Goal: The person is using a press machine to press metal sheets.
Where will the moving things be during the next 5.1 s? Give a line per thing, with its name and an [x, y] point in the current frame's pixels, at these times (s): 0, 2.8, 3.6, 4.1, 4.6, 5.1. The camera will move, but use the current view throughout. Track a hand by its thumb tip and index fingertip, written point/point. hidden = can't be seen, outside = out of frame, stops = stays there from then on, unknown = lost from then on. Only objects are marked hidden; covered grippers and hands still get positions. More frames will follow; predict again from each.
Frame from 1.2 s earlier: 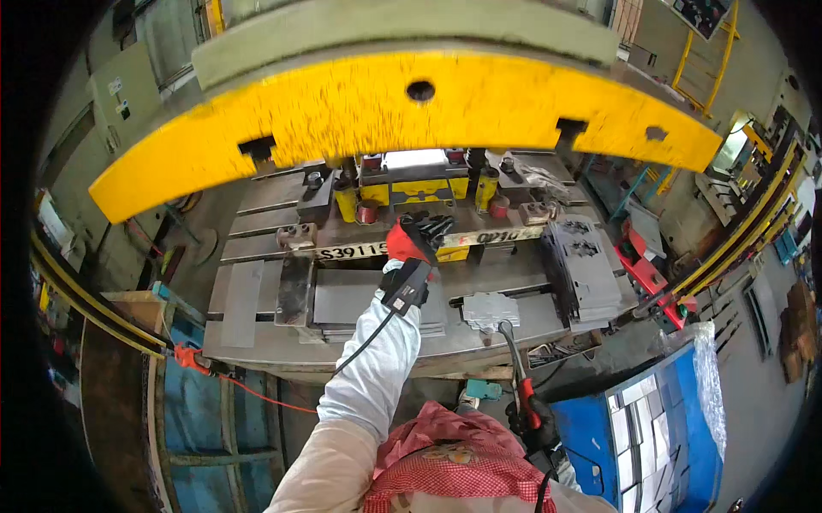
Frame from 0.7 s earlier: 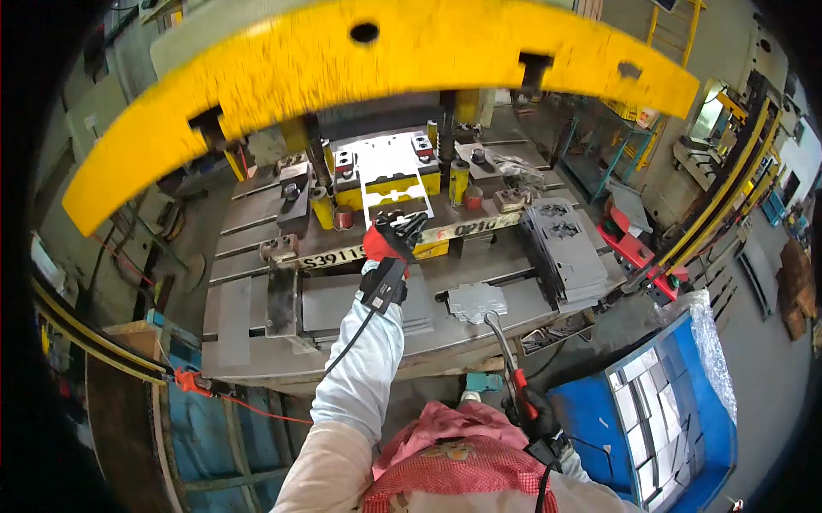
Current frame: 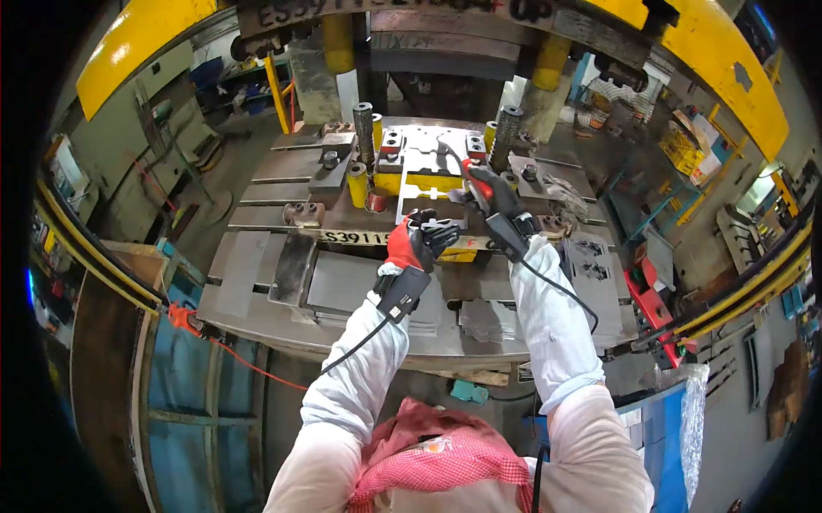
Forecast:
red-handled magnetic pickup tool: [465, 169] [500, 270] [500, 269] [500, 270] [503, 269] [496, 270]
rectangular metal sheet: [360, 283] [437, 180] [431, 181] [431, 181] [439, 179] [433, 206]
left hand: [419, 212]/[430, 212] [411, 198]/[418, 190] [410, 201]/[429, 200] [418, 207]/[431, 202] [429, 217]/[434, 207] [411, 207]/[425, 203]
right hand: [479, 166]/[467, 171] [527, 291]/[504, 285] [529, 286]/[506, 285] [528, 289]/[505, 288] [531, 289]/[508, 284] [524, 290]/[502, 283]

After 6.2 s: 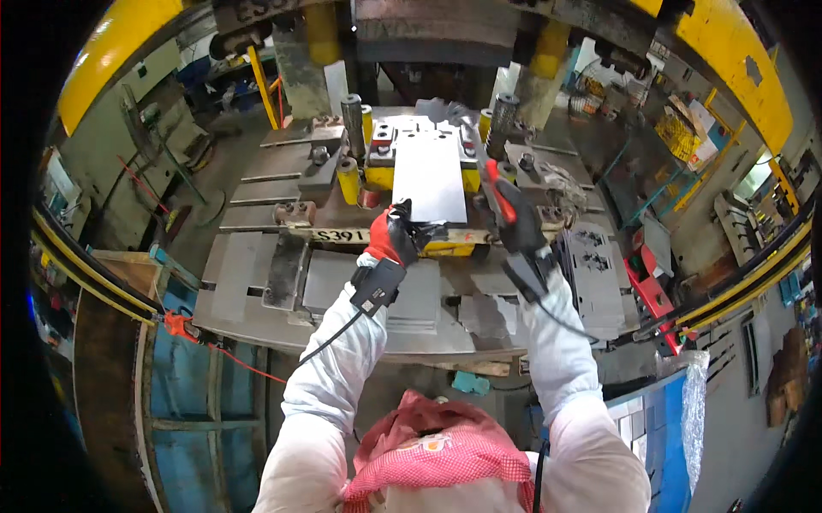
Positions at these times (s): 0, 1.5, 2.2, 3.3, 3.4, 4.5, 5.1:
red-handled magnetic pickup tool: [485, 167] [522, 364] [489, 371] [479, 386] [476, 387] [476, 359] [480, 160]
rectangular metal sheet: [429, 177] [424, 154] stops
stamped metal piece: [443, 112] [486, 314] stops
left hand: [403, 198]/[419, 196] [407, 174]/[413, 167] [266, 344]/[243, 329] [282, 352]/[261, 325] [280, 352]/[260, 327] [283, 350]/[264, 325] [278, 350]/[244, 336]
right hand: [505, 184]/[489, 181] [539, 390]/[521, 395] [505, 401]/[486, 395] [497, 411]/[475, 412] [494, 412]/[473, 410] [497, 390]/[478, 368] [496, 167]/[478, 167]

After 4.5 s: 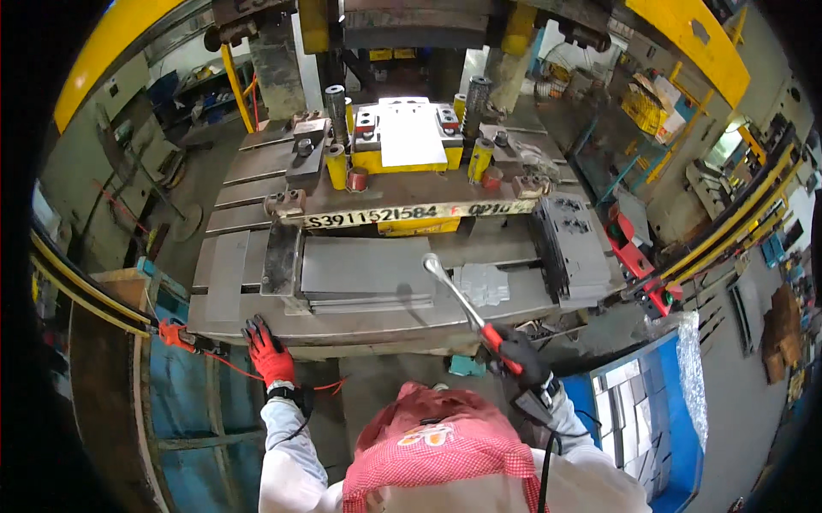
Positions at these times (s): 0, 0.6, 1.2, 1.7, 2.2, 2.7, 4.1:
red-handled magnetic pickup tool: [478, 321] [461, 134] [510, 319] [534, 290] [483, 311] [458, 164] [519, 367]
rectangular metal sheet: [411, 133] [411, 133] [404, 132] [405, 251] [424, 271] [415, 147] [410, 148]
stamped metal piece: hidden [408, 94] [479, 278] stops
left hand: [280, 345]/[259, 321] [279, 338]/[243, 327] [397, 149]/[401, 144] [358, 218]/[358, 205] [388, 198]/[396, 193] [384, 204]/[407, 204] [405, 180]/[428, 180]
right hand: [503, 346]/[480, 331] [477, 138]/[459, 141] [525, 337]/[514, 327] [555, 329]/[535, 294] [509, 348]/[484, 316] [475, 171]/[462, 178] [537, 388]/[516, 382]

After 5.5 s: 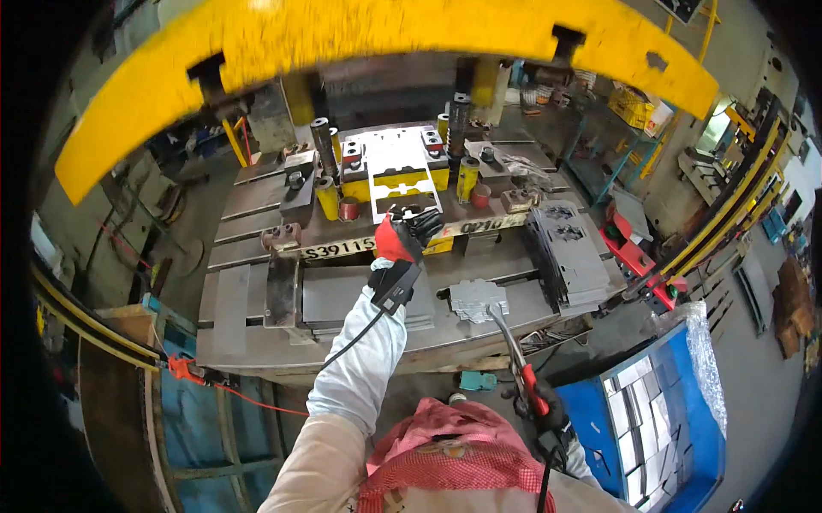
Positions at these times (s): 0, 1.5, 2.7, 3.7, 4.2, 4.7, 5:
red-handled magnetic pickup tool: [520, 362] [518, 332] [535, 327] [495, 341] [495, 269] [488, 256] [484, 247]
rectangular metal sheet: [399, 174] [118, 430] hidden hidden hidden hidden hidden
rectangular metal sheet: [340, 292] [340, 292] [340, 292] [376, 315] [409, 182] [408, 178] [405, 177]
left hand: [393, 207]/[416, 206] [180, 487]/[170, 481] [494, 324]/[495, 283] [405, 358]/[402, 335] [386, 207]/[393, 201] [381, 206]/[391, 197] [376, 193]/[388, 185]
right hand: [540, 387]/[516, 377] [534, 349]/[521, 343] [547, 354]/[535, 339] [526, 362]/[506, 347] [522, 292]/[497, 284] [517, 270]/[492, 270] [515, 260]/[490, 265]

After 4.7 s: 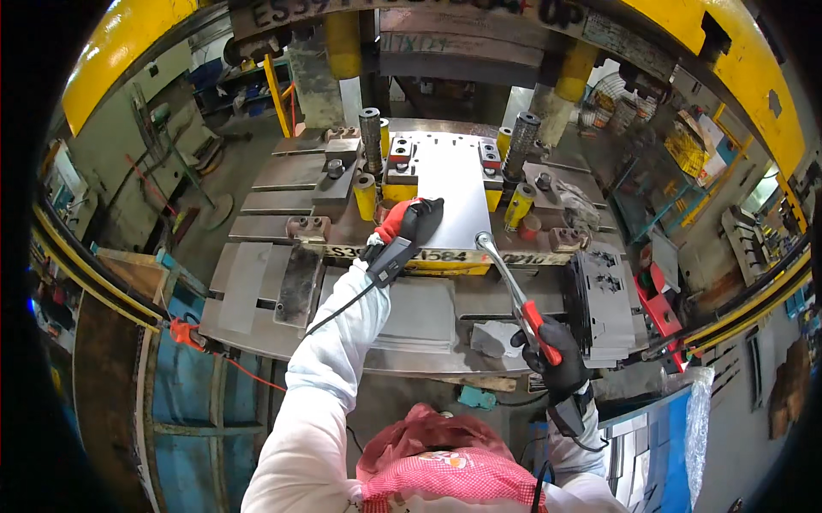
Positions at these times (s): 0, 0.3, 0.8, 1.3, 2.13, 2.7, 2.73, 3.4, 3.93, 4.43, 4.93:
red-handled magnetic pickup tool: [521, 301] [520, 291] [519, 288] [518, 289] [513, 289] [512, 291] [513, 292] [494, 174] [544, 366] [531, 370] [529, 381]
rectangular metal sheet: [452, 195] [449, 192] [447, 191] [445, 191] [443, 186] [444, 188] [448, 186] [455, 188] [444, 192] [448, 178] [444, 167]
stamped metal piece: hidden hidden hidden hidden hidden hidden hidden hidden [510, 311] [500, 337] [500, 338]
left hand: [416, 216]/[428, 208] [414, 201]/[428, 193] [433, 231]/[436, 220] [426, 221]/[443, 215] [426, 227]/[429, 218] [422, 214]/[429, 213] [422, 212]/[431, 212] [424, 218]/[439, 213] [417, 222]/[429, 213] [426, 201]/[441, 204] [415, 183]/[430, 177]
right hand: [549, 326]/[522, 314] [549, 314]/[521, 309] [548, 312]/[524, 306] [547, 312]/[521, 306] [543, 312]/[518, 304] [538, 315]/[516, 304] [536, 315]/[514, 303] [505, 172]/[491, 176] [557, 394]/[544, 378] [542, 394]/[531, 380] [543, 409]/[529, 395]

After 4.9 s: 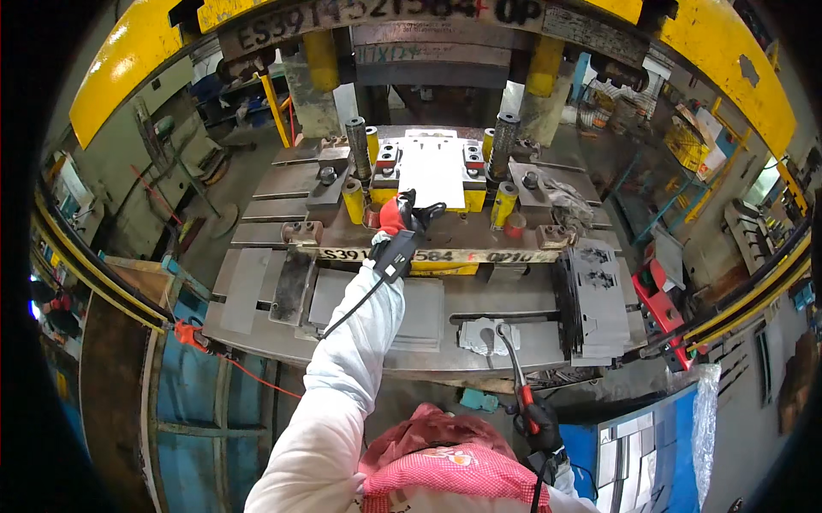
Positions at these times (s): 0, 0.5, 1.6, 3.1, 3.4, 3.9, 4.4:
red-handled magnetic pickup tool: [520, 378] [509, 393] [483, 409] [479, 189] [475, 171] [530, 368] [546, 375]
stamped metal piece: hidden hidden hidden hidden [430, 139] [491, 320] [490, 334]
left hand: [404, 187]/[418, 181] [299, 315]/[289, 296] [290, 369]/[275, 340] [290, 366]/[277, 341] [284, 364]/[268, 341] [398, 269]/[387, 243] [410, 222]/[405, 210]
right hand: [534, 407]/[520, 393] [522, 423]/[503, 415] [497, 435]/[480, 426] [499, 203]/[482, 207] [495, 177]/[479, 179] [542, 395]/[532, 379] [548, 399]/[544, 382]

